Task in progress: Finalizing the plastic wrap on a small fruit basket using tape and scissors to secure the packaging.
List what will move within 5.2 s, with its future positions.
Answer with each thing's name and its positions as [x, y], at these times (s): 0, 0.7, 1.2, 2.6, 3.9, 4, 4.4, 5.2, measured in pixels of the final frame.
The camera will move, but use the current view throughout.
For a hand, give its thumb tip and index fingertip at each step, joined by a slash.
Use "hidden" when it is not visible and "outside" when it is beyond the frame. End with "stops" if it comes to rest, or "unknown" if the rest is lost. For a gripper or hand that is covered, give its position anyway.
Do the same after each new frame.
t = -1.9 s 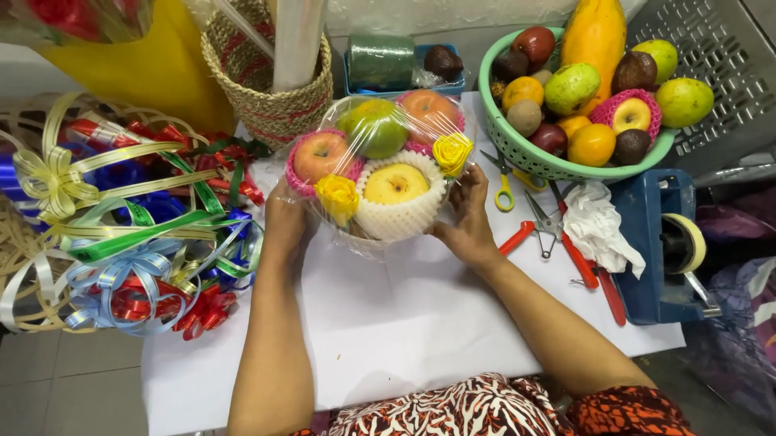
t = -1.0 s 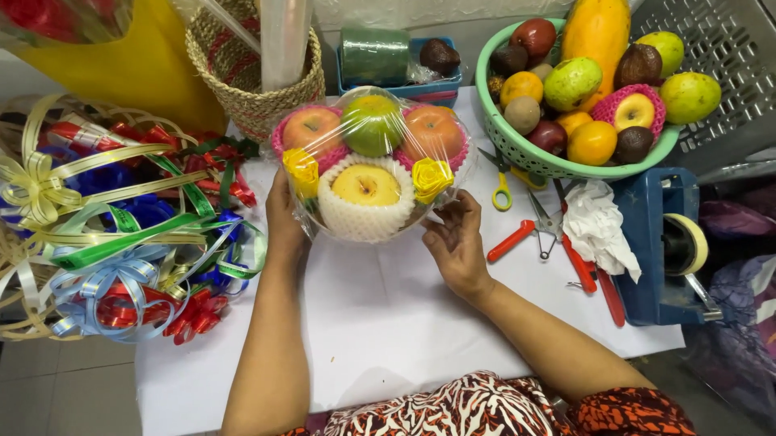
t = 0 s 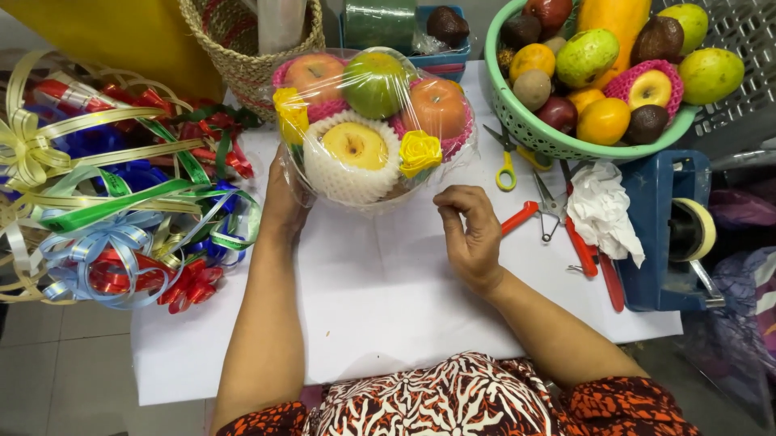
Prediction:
right hand: [448, 204]/[439, 201] [453, 202]/[449, 189] [453, 202]/[450, 186] [429, 189]/[454, 169] [425, 178]/[444, 161] [426, 179]/[445, 161] [434, 179]/[443, 160] [420, 190]/[437, 167]

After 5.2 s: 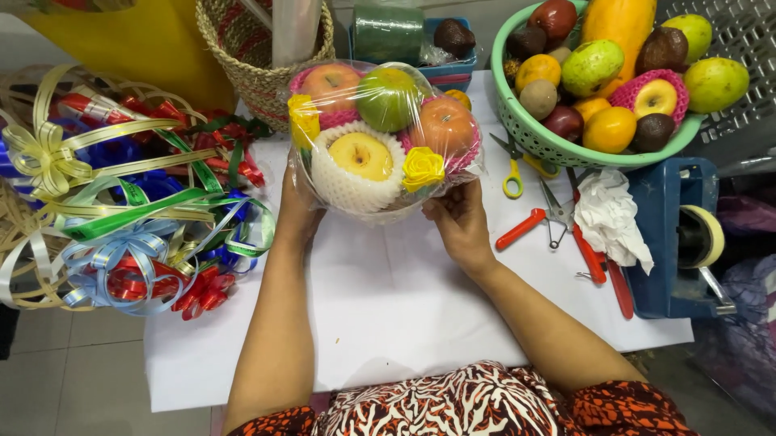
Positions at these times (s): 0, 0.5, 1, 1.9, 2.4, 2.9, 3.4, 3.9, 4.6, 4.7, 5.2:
strip of clear tape: hidden hidden hidden [730, 296] [728, 307] [727, 316] [730, 322] [628, 248] [510, 146] [502, 143] [477, 164]
left hand: [309, 143]/[327, 127] [329, 156]/[326, 133] [325, 160]/[327, 139] [330, 162]/[327, 135] [328, 160]/[328, 136] [323, 157]/[325, 139] [321, 157]/[325, 138] [320, 153]/[328, 134] [317, 142]/[328, 127] stops
right hand: [428, 200]/[445, 177] [566, 227]/[567, 221] [716, 277]/[703, 287] [746, 310]/[747, 321] [743, 315]/[737, 323] [731, 318]/[736, 321] [732, 328]/[737, 326] [636, 244]/[643, 244] [513, 167]/[527, 124] [507, 165]/[513, 123] [472, 168]/[471, 143]

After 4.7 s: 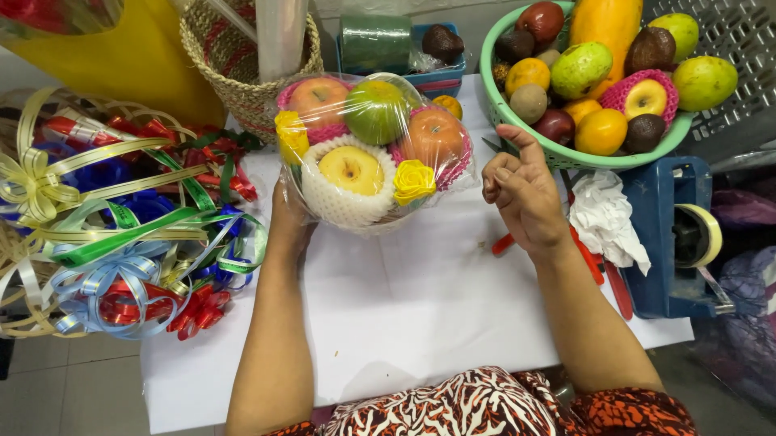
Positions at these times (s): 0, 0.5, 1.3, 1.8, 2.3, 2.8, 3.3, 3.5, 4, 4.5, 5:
strip of clear tape: [492, 148] [468, 169] hidden hidden hidden hidden hidden hidden hidden hidden hidden
left hand: [306, 155]/[317, 139] [306, 155]/[316, 139] [312, 158]/[318, 141] [316, 158]/[319, 140] stops
right hand: [498, 170]/[503, 127] [463, 174]/[461, 149] [457, 177]/[451, 162] [449, 178]/[445, 165] [445, 180]/[448, 175] [444, 173]/[447, 173] [439, 172]/[441, 173] [433, 175]/[437, 173] [423, 177]/[423, 172] [433, 177]/[430, 168] [482, 168]/[457, 174]

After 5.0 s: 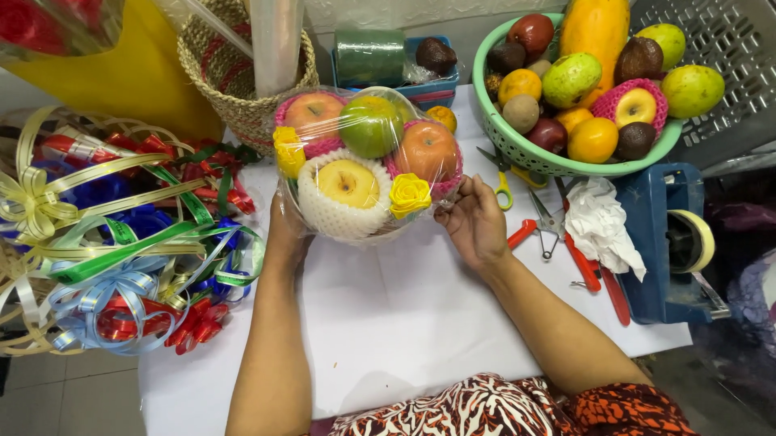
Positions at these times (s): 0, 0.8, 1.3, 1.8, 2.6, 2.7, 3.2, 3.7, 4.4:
right hand: [476, 177]/[451, 184] [432, 194]/[433, 181] [428, 198]/[425, 191] [428, 197]/[425, 189] [439, 191]/[432, 187] [438, 191]/[430, 186] [425, 191]/[421, 183] [433, 194]/[429, 188] [463, 193]/[458, 189]

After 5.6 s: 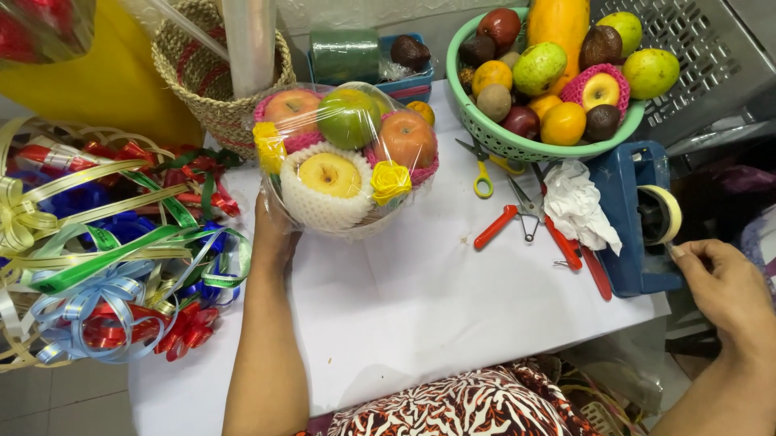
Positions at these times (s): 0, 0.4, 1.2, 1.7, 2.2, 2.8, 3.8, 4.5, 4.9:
strip of clear tape: hidden [683, 246] [694, 269] [698, 278] [698, 282] [696, 281] [693, 257] [445, 184] [434, 183]
left hand: [299, 180]/[298, 159] [301, 180]/[298, 158] [287, 173]/[294, 155] [288, 174]/[294, 155] [288, 175]/[293, 155] [295, 178]/[295, 157] [290, 174]/[293, 155] [285, 167]/[297, 150] [285, 169]/[296, 152]
right hand: [680, 249]/[678, 257] [696, 246]/[691, 251] [706, 275]/[699, 284] [707, 279]/[703, 287] [701, 282]/[696, 289] [699, 286]/[700, 289] [706, 251]/[712, 251] [444, 191]/[449, 176] [429, 185]/[437, 175]

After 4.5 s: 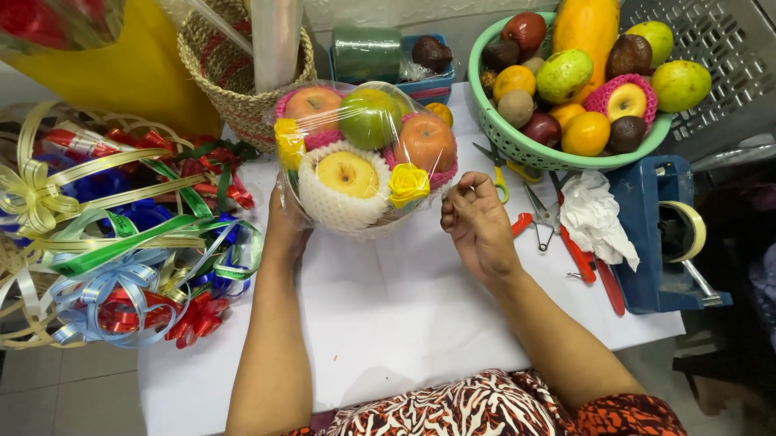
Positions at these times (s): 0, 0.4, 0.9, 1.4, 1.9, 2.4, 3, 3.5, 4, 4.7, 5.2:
left hand: [298, 165]/[311, 148] [298, 166]/[310, 150] [299, 166]/[311, 151] [301, 165]/[314, 150] [313, 164]/[323, 153] [316, 165]/[324, 152] [316, 168]/[325, 154] [318, 174]/[327, 158] [320, 177]/[328, 160] [314, 175]/[320, 157] [313, 175]/[319, 156]
right hand: [457, 197]/[463, 182] [441, 190]/[450, 180] [435, 185]/[445, 174] [434, 185]/[439, 175] [430, 186]/[428, 174] [425, 189]/[426, 171] [428, 194]/[429, 176] [707, 234]/[682, 218] [695, 250]/[671, 232] [732, 290]/[722, 299] [714, 283]/[707, 285]

